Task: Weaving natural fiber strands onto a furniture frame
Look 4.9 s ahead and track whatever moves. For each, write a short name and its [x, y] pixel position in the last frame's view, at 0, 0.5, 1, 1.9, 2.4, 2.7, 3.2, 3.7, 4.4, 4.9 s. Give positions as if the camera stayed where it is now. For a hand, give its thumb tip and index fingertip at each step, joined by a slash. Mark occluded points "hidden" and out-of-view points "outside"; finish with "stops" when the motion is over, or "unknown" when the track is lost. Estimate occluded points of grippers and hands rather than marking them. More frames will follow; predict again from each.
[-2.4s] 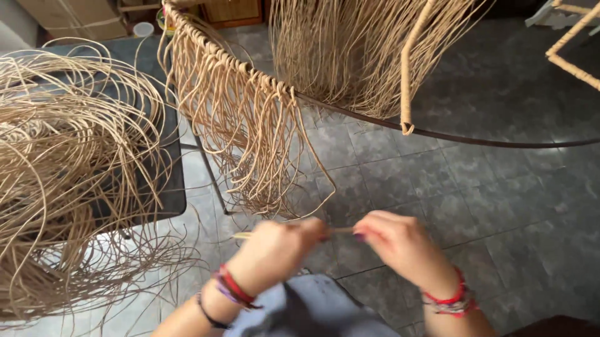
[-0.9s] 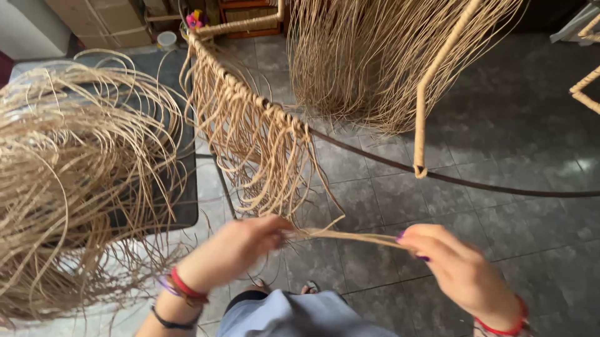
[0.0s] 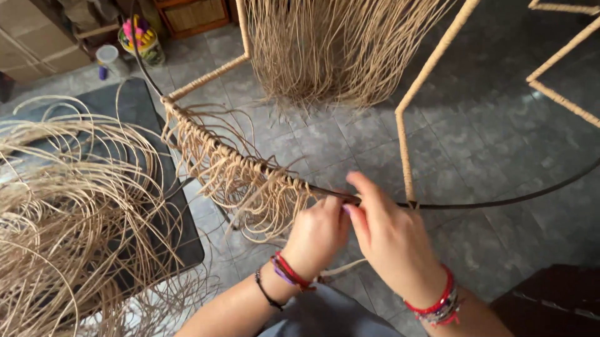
tan fiber strand: [345, 200] [375, 209] [413, 237] [387, 236] [384, 228] [384, 241] [394, 243] [385, 234] [340, 263] [317, 250]
metal hoop frame with fiber fringe: [366, 200] [378, 208] stops
left hand: [346, 210]/[348, 203] [378, 269]/[373, 266] [361, 218]/[351, 169] [345, 209]/[361, 195] [291, 212]/[318, 200] [341, 225]/[367, 201] [288, 225]/[314, 210] [266, 221]/[283, 208] [291, 165]/[292, 206] [233, 113]/[250, 163]
right hand: [352, 207]/[348, 177] [375, 272]/[357, 237] [384, 244]/[376, 235] [380, 238]/[370, 226] [377, 239]/[369, 223] [373, 248]/[364, 246] [378, 250]/[359, 242] [381, 246]/[361, 239] [347, 250]/[344, 237] [333, 256]/[321, 255]

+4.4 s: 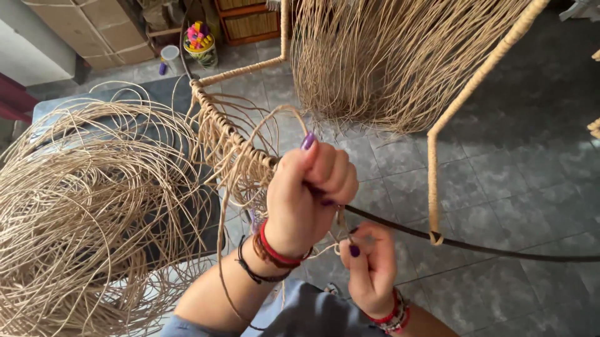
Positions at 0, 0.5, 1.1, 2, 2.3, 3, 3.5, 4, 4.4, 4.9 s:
tan fiber strand: [343, 225] [325, 215] [322, 200] [345, 254] [363, 214] hidden hidden hidden hidden hidden
tan fiber strand: hidden hidden hidden hidden hidden hidden [103, 246] [75, 201] [84, 203] [62, 210]
metal hoop frame with fiber fringe: [389, 224] [389, 224] [389, 224] [390, 208] outside stops
left hand: [314, 145]/[309, 186] [271, 94]/[278, 143] [287, 213]/[294, 248] [368, 223]/[366, 221] [361, 267]/[376, 225] [108, 308]/[104, 289] [79, 275]/[108, 243] outside/[7, 216] [43, 203]/[70, 180] [112, 232]/[119, 216]
right hand: [356, 249]/[355, 238] [342, 254]/[330, 252] [355, 284]/[350, 261] [398, 202]/[395, 202] [397, 247]/[396, 226] [139, 285]/[128, 268] [101, 218]/[97, 213] [131, 204]/[122, 206] [115, 209]/[110, 210] [73, 217]/[56, 216]

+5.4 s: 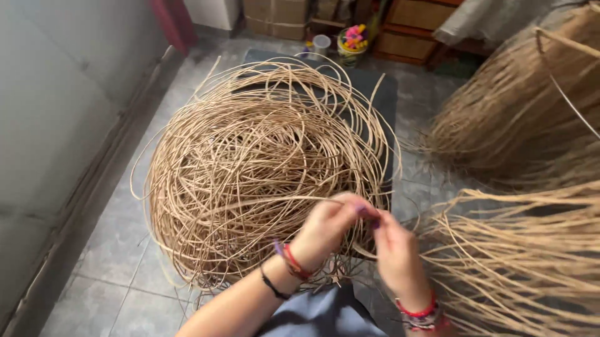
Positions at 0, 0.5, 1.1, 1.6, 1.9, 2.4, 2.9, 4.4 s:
tan fiber strand: [314, 198] [380, 212] [317, 197] [322, 182] [341, 195] [390, 219] [417, 257] outside
left hand: [361, 205]/[373, 213] [331, 188]/[339, 185] [362, 202]/[370, 217] [362, 200]/[374, 212] [378, 218]/[380, 229] [329, 174]/[337, 190] [398, 218]/[412, 231] outside
right hand: [379, 226]/[368, 214] [424, 252]/[415, 241] [396, 236]/[380, 215] [410, 249]/[399, 238] [390, 249]/[384, 233] [414, 268]/[403, 270] [415, 294]/[400, 289] outside

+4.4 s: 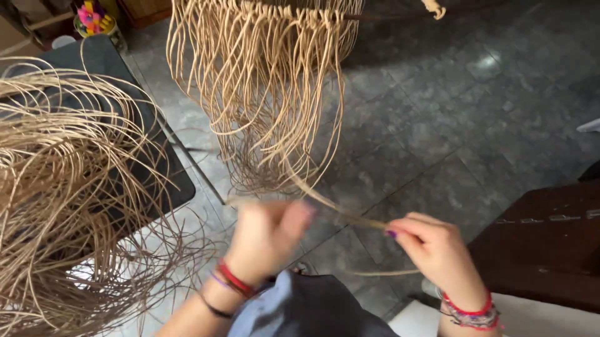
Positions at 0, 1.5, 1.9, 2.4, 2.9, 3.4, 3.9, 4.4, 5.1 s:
tan fiber strand: [352, 217] [358, 123] [370, 117] [365, 124] [352, 120] [376, 29] [377, 34] [390, 37] [393, 32]
metal hoop frame with fiber fringe: [361, 17] [361, 17] [361, 17] [361, 17] [361, 17] [361, 17] [383, 62] outside outside
left hand: [307, 209]/[294, 235] [301, 139]/[292, 145] [328, 148]/[335, 142] [337, 144]/[334, 142] [315, 134]/[305, 132] [347, 79]/[357, 67] [367, 59]/[367, 56] [418, 73]/[405, 80] [371, 28]/[392, 29]
right hand: [395, 231]/[389, 231] [412, 120]/[408, 126] [406, 105]/[403, 111] [387, 117]/[385, 121] [394, 120]/[392, 119] [443, 20]/[424, 15] [386, 23]/outside [419, 66]/[373, 76] [399, 65]/[384, 81]

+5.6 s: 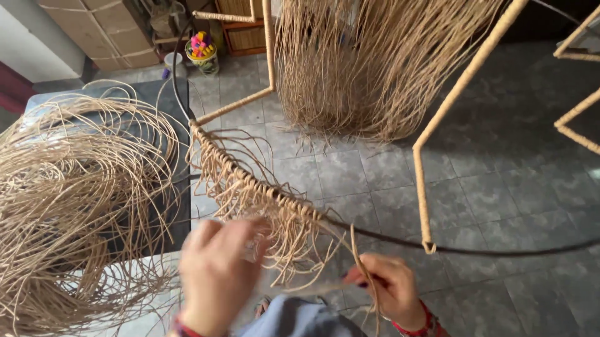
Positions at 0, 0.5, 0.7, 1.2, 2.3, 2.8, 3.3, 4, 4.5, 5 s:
tan fiber strand: [358, 253] [359, 246] [360, 249] [352, 256] [332, 273] [334, 259] [357, 265] [329, 241] [296, 252] [312, 231]
metal hoop frame with fiber fringe: [389, 240] [389, 240] [389, 240] [389, 240] [389, 240] [389, 240] [389, 240] [389, 240] [322, 243] [355, 241]
left hand: [261, 232]/[262, 228] [262, 246]/[279, 200] [281, 220]/[302, 211] [240, 190]/[247, 199] [332, 283]/[348, 257] [311, 205]/[311, 243] [324, 162]/[323, 202] [286, 290]/[298, 317] [259, 289]/[264, 315] [331, 271]/[328, 272]
right hand: [364, 283]/[350, 283] [362, 269]/[357, 278] [366, 275]/[353, 276] [361, 279]/[350, 282] [351, 277]/[346, 278] [347, 282]/[352, 275] [364, 292]/[368, 286] [336, 295]/[336, 285] [329, 242]/[328, 237] [360, 239]/[362, 236]

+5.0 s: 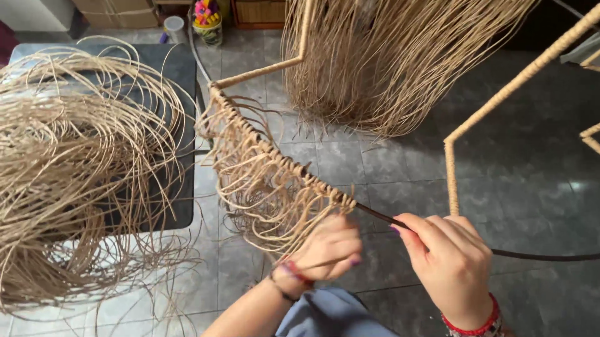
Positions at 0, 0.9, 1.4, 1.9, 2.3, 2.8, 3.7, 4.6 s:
tan fiber strand: hidden hidden hidden [69, 149] [69, 145] [12, 131] outside [28, 153]
metal hoop frame with fiber fringe: [403, 224] [263, 141] [263, 141] hidden hidden hidden hidden hidden
left hand: [358, 254]/[350, 254] [159, 258]/[166, 246] [7, 221]/[12, 204] [35, 160]/[61, 145] [16, 119]/[59, 112] outside outside outside
right hand: [398, 223]/[399, 220] [202, 268]/[185, 254] [67, 194]/[57, 163] [80, 125]/[77, 121] [83, 122]/[70, 127] [66, 123]/[39, 112] [61, 146]/[78, 164] [86, 159]/[91, 160]

